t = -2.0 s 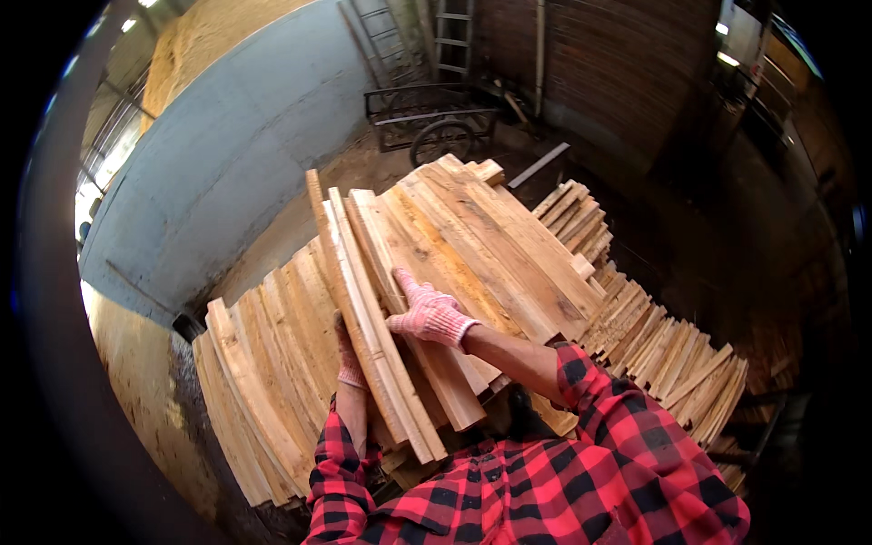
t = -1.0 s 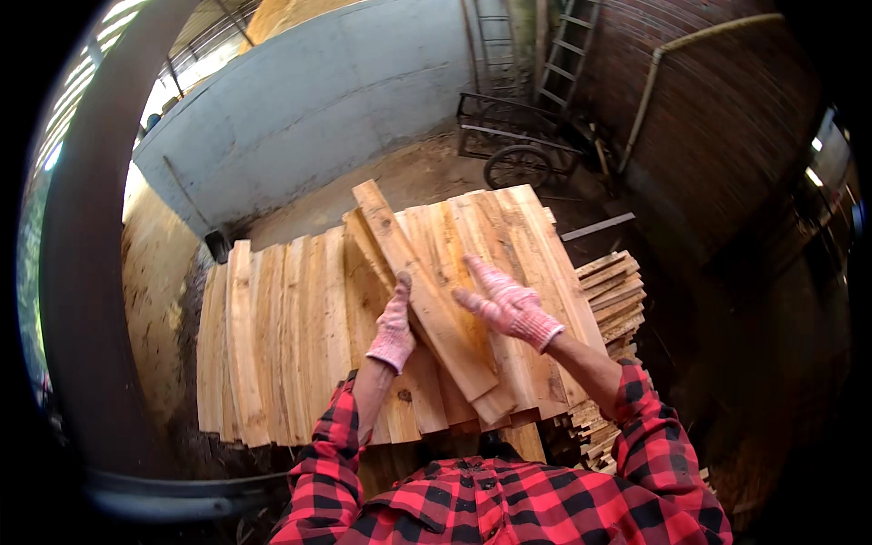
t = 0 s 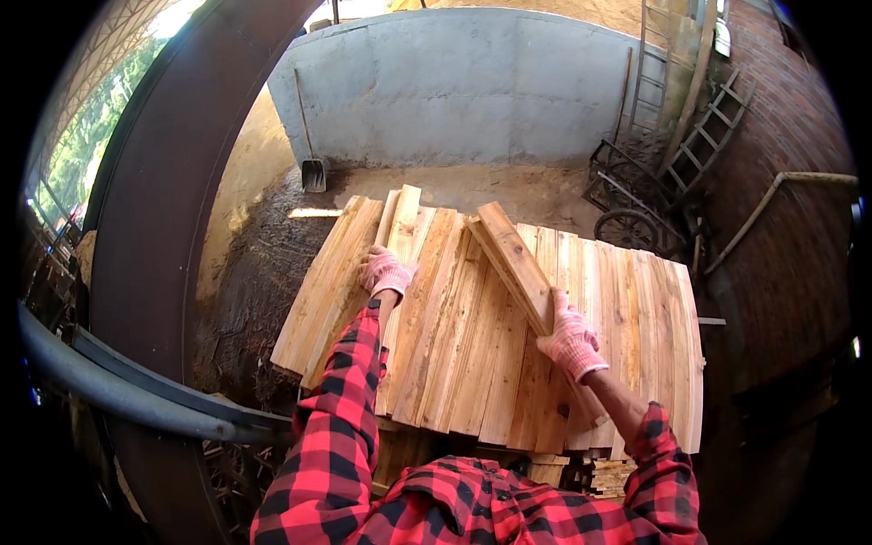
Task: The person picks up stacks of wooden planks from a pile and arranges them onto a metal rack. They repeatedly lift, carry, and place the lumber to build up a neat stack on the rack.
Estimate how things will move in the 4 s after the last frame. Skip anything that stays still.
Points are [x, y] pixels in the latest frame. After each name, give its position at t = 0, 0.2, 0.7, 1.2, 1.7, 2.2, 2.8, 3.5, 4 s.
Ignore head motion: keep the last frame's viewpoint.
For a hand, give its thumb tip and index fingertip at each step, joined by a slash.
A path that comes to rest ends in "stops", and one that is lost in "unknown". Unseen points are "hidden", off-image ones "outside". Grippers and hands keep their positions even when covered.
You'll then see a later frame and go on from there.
bunch of knotty wooden planks: [538, 302] [542, 305] [562, 358] [603, 292] [608, 264] [604, 263] [620, 265] [613, 264] [613, 264]
pair of pale wooden planks: [386, 272] [380, 275] [387, 221] [419, 219] [431, 222] [439, 217] [446, 219] [436, 221] [436, 221]
single rough wooden plank: hidden hidden hidden [545, 369] [545, 369] [545, 369] [545, 369] [474, 368] [379, 374]
left hand: [413, 266]/[368, 247] [398, 268]/[370, 250] [383, 247]/[386, 207] [412, 233]/[433, 206] [430, 237]/[447, 213] [425, 237]/[442, 210] [430, 233]/[449, 204] [439, 380]/[446, 337] [282, 400]/[316, 395]
right hand: [545, 341]/[561, 287] [541, 336]/[564, 294] [585, 394]/[585, 348] [625, 323]/[621, 286] [623, 285]/[615, 254] [612, 275]/[601, 253] [631, 277]/[619, 252] [545, 407]/[532, 383] [432, 408]/[417, 379]

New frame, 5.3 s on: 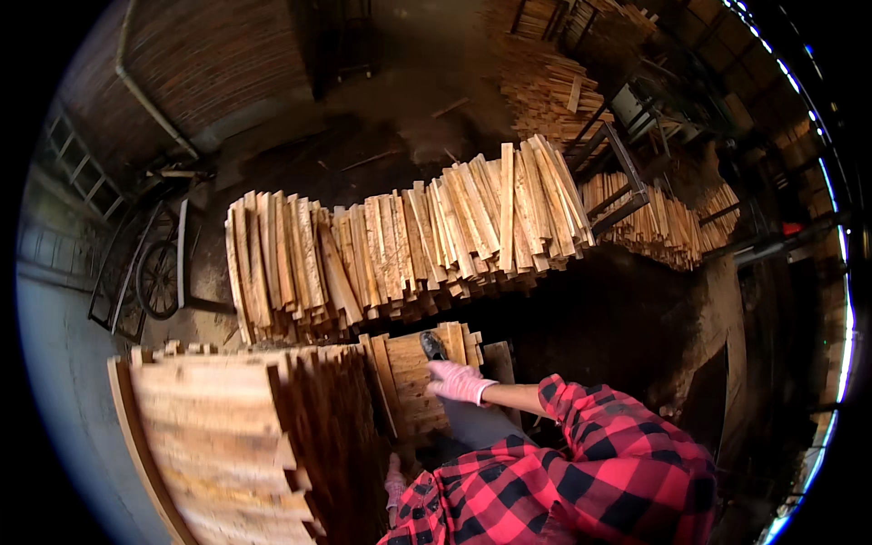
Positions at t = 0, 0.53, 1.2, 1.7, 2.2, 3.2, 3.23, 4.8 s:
long light wooden plank: [507, 207] [507, 207] [489, 213] [423, 265] [420, 286] [397, 278] [400, 276] [171, 537]
tan wooden plank: [338, 272] [338, 272] [343, 270] [416, 277] [408, 289] [389, 284] [392, 281] hidden
pair of light wooden planks: hidden hidden hidden hidden [516, 222] [443, 226] [450, 225] [163, 359]
left hand: [390, 454]/[402, 447] [382, 337]/[364, 341] [370, 304]/[358, 302] [418, 283]/[430, 293] [411, 298]/[420, 305] [397, 300]/[405, 304] [396, 299]/[403, 303] outside/[157, 526]
right hand: [430, 386]/[430, 367] [496, 281]/[516, 259] [479, 268]/[501, 254] [428, 309]/[427, 312] [505, 277]/[522, 266] [449, 249]/[449, 251] [449, 251]/[450, 251] [257, 331]/[189, 312]

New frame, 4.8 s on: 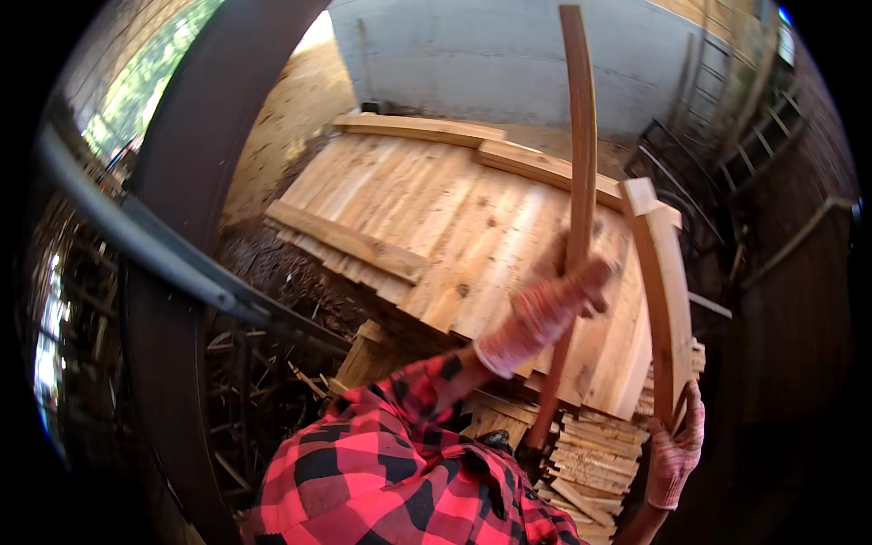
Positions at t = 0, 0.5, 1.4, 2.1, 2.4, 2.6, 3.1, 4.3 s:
long light wooden plank: [578, 232] [303, 215] [327, 201] [352, 226] [347, 218] [345, 217] [368, 245] [368, 245]
pair of light wooden planks: [665, 300] [503, 337] [519, 333] [533, 323] [517, 317] [520, 328] [528, 321] hidden
left hand: [605, 266]/[596, 231] [345, 251]/[359, 213] [335, 240]/[354, 216] [329, 240]/[349, 213] [324, 240]/[345, 214] [326, 240]/[347, 212] [325, 237]/[348, 205] [540, 466]/[534, 463]
right hand: [653, 428]/[694, 385] [537, 385]/[540, 331] [514, 347]/[526, 304] [521, 344]/[533, 300] [509, 340]/[519, 297] [512, 350]/[526, 305] [510, 337]/[518, 294] [500, 497]/[498, 497]

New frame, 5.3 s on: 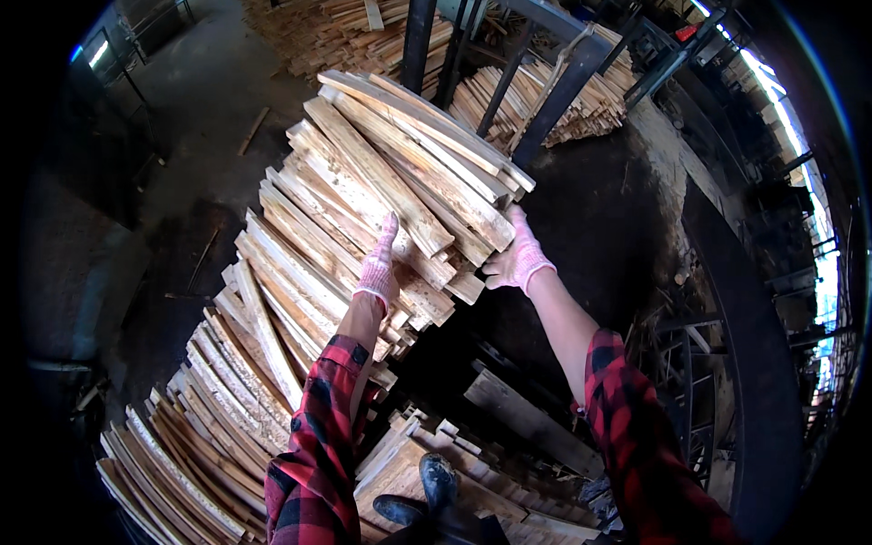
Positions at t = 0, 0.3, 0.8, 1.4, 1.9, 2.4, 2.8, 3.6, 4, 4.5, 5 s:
large bundle of wooden planks: [402, 191] [383, 202] [345, 248] [352, 366] [327, 515] hidden hidden hidden hidden hidden hidden
left hand: [385, 222]/[402, 230] [375, 239]/[388, 239] [332, 293]/[352, 284] [342, 403]/[365, 394] [348, 528]/[373, 497] unknown
right hand: [513, 204]/[491, 236] [445, 281]/[444, 264] [377, 312]/[413, 277] [393, 376]/[389, 369] [427, 515]/[408, 494] unknown

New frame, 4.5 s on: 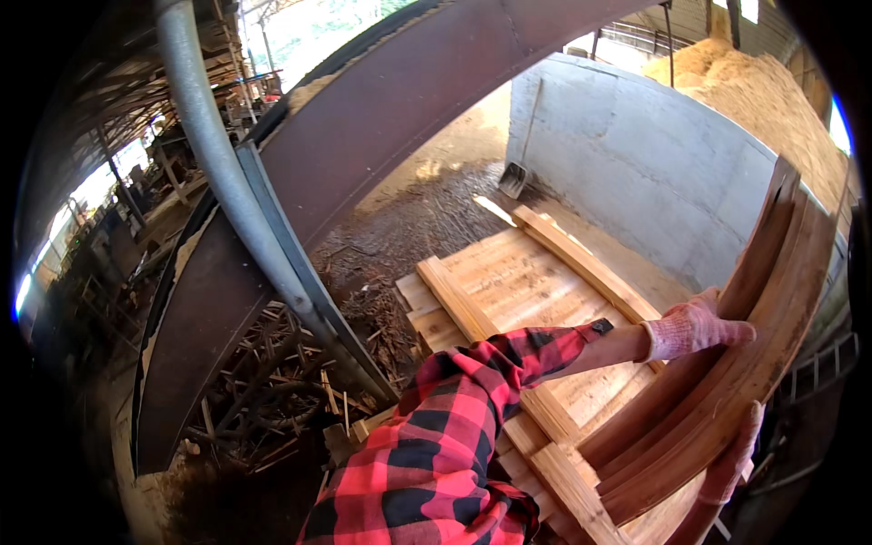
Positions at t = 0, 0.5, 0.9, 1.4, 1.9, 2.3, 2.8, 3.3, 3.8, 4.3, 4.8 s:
large bundle of wooden planks: [722, 368] [602, 349] [576, 351] [568, 356] [565, 337] [562, 337] [573, 348] [584, 358] [582, 353] [575, 352] [571, 346]
narrow wooden plank: hidden hidden hidden hidden [650, 361] [658, 398] stops
left hand: [736, 338]/[720, 298] [622, 321]/[614, 323] [591, 302]/[596, 305] [597, 303]/[602, 307] [561, 277]/[566, 287] [537, 282]/[532, 264] [509, 273]/[500, 244] [550, 295]/[550, 248] [567, 305]/[567, 308] [550, 293]/[557, 299] [551, 267]/[558, 283]
right hand: [753, 411]/[747, 383] [641, 362]/[624, 358] [618, 351]/[613, 340] [622, 354]/[619, 351] [654, 361]/[653, 373] [605, 335]/[656, 357] [594, 341]/[634, 346] [602, 363]/[642, 358] [616, 386]/[655, 378] [567, 340]/[596, 324] [520, 299]/[555, 287]

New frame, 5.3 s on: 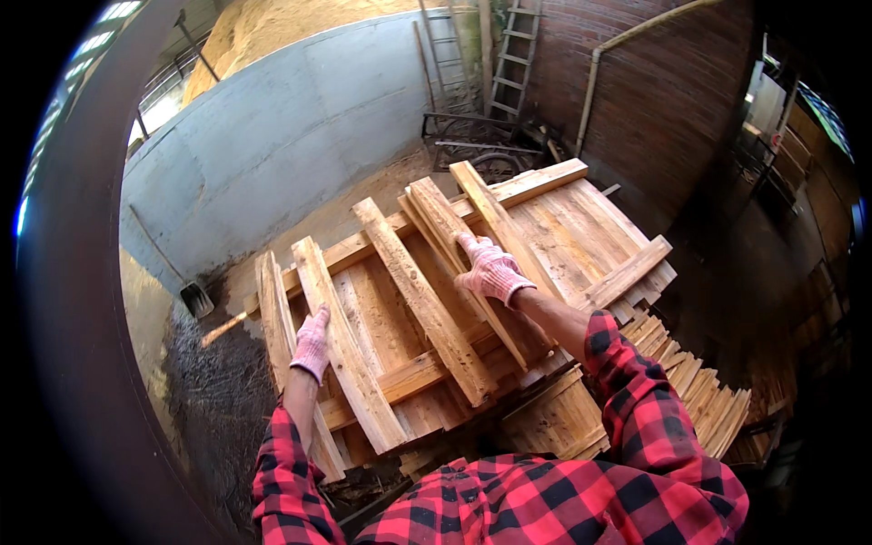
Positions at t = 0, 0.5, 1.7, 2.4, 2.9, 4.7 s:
large bundle of wooden planks: [420, 307] [399, 318] [408, 303] [347, 338] [363, 338] [305, 371]
narrow wooden plank: [507, 234] [507, 234] [474, 258] hidden hidden hidden
left hand: [317, 308]/[320, 312] [313, 307]/[314, 307] [411, 263]/[404, 264] [276, 265]/[300, 275] [344, 255]/[329, 246] [261, 342]/[269, 338]
right hand: [462, 278]/[459, 241] [344, 327]/[355, 309] [447, 258]/[458, 224] [382, 306]/[396, 270] [445, 283]/[458, 225] [328, 338]/[344, 311]

